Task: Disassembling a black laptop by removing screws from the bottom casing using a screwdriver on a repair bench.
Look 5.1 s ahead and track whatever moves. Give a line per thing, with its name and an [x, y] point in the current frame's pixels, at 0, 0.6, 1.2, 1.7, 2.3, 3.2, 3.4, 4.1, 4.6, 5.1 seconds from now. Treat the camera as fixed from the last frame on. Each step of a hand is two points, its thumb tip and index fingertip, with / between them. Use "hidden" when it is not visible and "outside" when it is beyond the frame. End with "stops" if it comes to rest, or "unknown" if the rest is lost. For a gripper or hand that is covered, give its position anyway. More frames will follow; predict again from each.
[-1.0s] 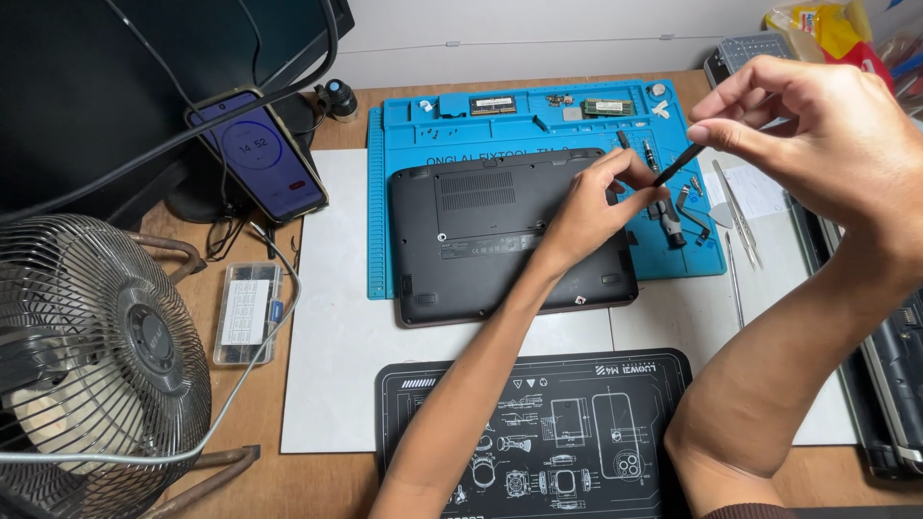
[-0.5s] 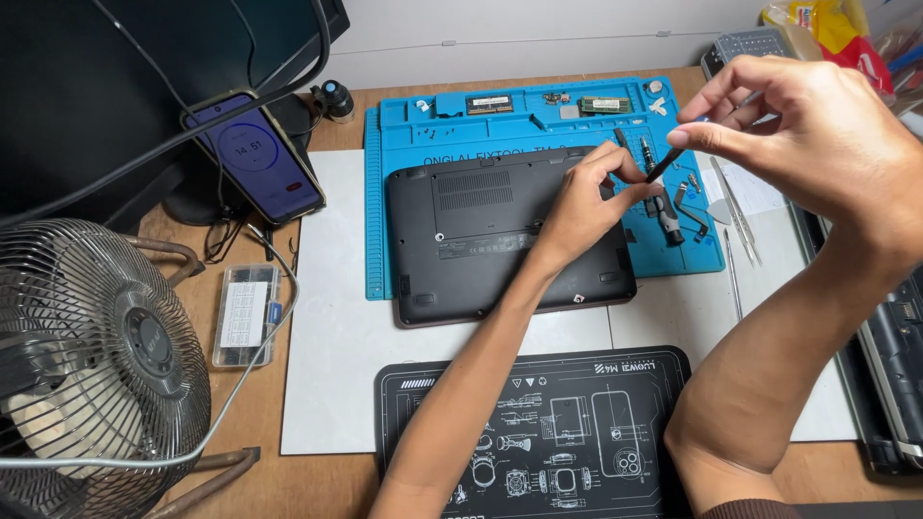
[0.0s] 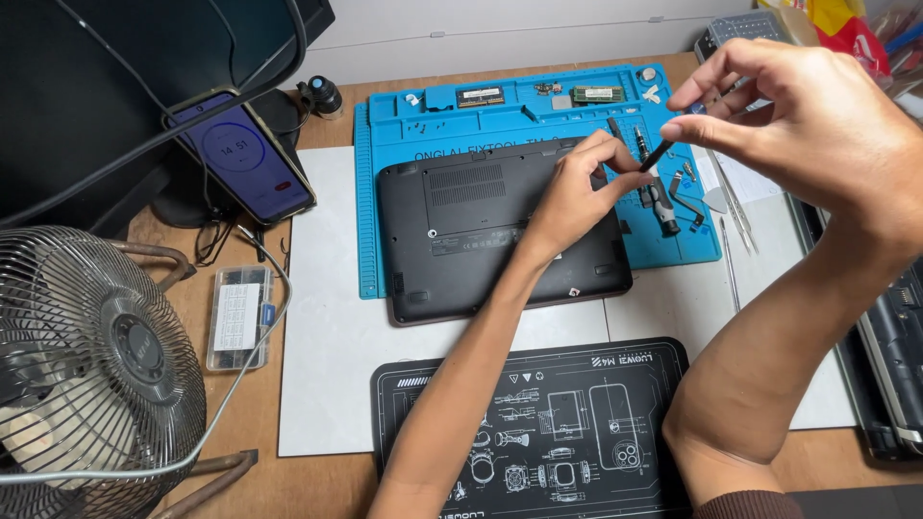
black screwdriver with blue cap: [656, 154] [667, 142] [665, 116] [648, 96] [637, 76] [647, 77] [651, 80] [649, 93] [618, 86] [560, 127]
left hand: [651, 174]/[636, 182] [618, 201]/[611, 183] [592, 180]/[595, 180] [576, 162]/[583, 161] [563, 145]/[573, 137] [441, 119]/[446, 127] [440, 118]/[445, 114] [464, 161]/[466, 150] [501, 176]/[493, 167] [500, 178]/[495, 168]
right hand: [664, 135]/[687, 114] [701, 103]/[709, 82] [706, 68]/[722, 42] [673, 42]/[693, 29] [627, 59]/[633, 62] [631, 60]/[641, 71] [634, 58]/[646, 71] [648, 74]/[655, 63] [591, 89]/[591, 96] [545, 138]/[546, 131]

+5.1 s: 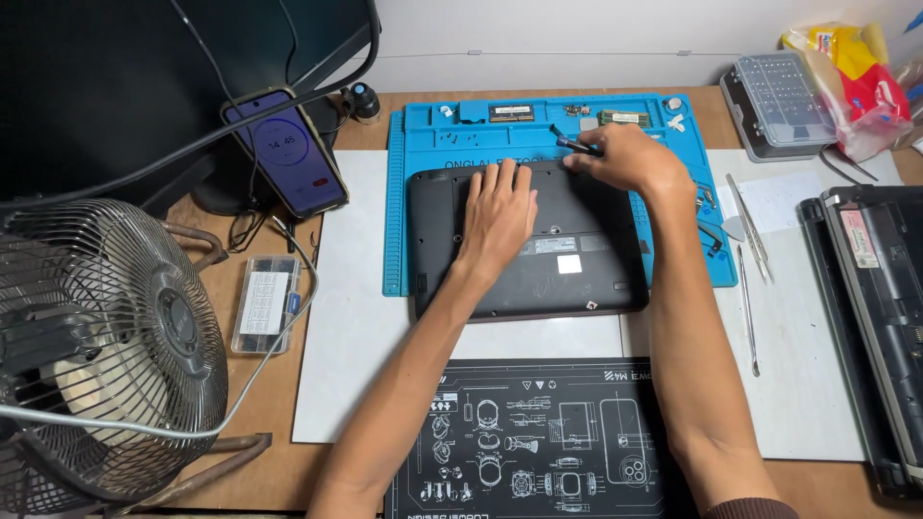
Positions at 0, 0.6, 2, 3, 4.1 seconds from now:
left hand: [531, 193]/[526, 183] [533, 192]/[525, 181] [543, 188]/[528, 181] [547, 170]/[527, 166] [546, 163]/[522, 168]
right hand: [577, 158]/[578, 152] [562, 160]/[579, 167] [569, 164]/[581, 172] [570, 164]/[582, 170] [566, 152]/[585, 164]

